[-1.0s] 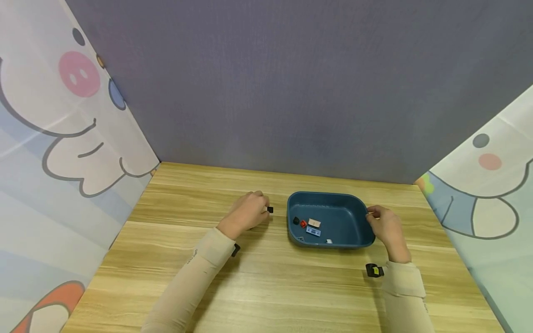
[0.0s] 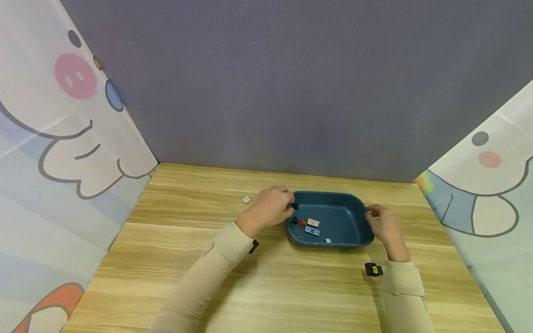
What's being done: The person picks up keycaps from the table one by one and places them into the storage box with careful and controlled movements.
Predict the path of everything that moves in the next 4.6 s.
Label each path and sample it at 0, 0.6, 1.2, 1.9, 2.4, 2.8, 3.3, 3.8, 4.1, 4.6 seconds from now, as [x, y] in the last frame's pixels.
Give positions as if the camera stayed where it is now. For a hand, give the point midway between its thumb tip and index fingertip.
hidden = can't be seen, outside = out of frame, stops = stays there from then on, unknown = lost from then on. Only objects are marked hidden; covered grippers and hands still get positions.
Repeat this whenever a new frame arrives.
black keycap: [294, 206] [297, 234] stops
black keycap: hidden hidden hidden hidden [227, 237] [227, 237] [226, 236] [226, 236] [228, 234] [244, 220]
left hand: [293, 211] [298, 213] [284, 211] [247, 217] [229, 227] [222, 235] [221, 246] [223, 245] [223, 242] [240, 227]

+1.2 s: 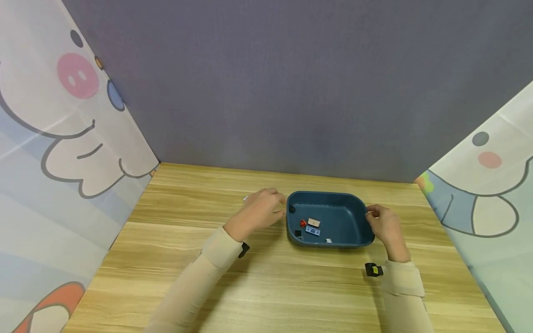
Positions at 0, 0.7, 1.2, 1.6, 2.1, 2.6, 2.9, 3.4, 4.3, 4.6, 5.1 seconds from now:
black keycap: hidden hidden [228, 236] [228, 236] [227, 235] [227, 235] [229, 233] [245, 219] [302, 197] [318, 198] [323, 211]
left hand: [285, 211] [248, 217] [230, 226] [223, 234] [222, 245] [224, 245] [224, 242] [241, 226] [304, 203] [321, 202] [337, 211]

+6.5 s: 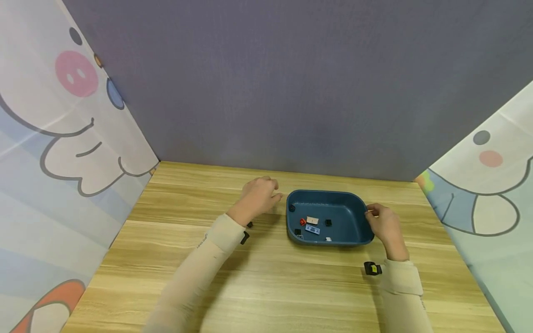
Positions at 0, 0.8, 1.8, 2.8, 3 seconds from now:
white keycap: hidden hidden [247, 197] [268, 189] [278, 189]
left hand: [280, 194] [244, 196] [243, 203] [264, 194] [274, 195]

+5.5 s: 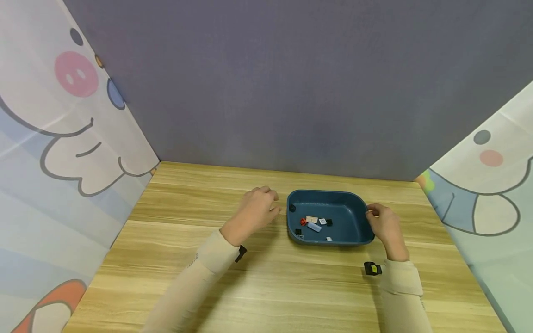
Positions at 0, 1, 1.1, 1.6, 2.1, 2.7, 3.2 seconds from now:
small dark keycap: hidden hidden [248, 221] [249, 222] [249, 222] [265, 209] [292, 208]
left hand: [279, 206] [247, 224] [247, 227] [247, 229] [247, 229] [264, 215] [291, 214]

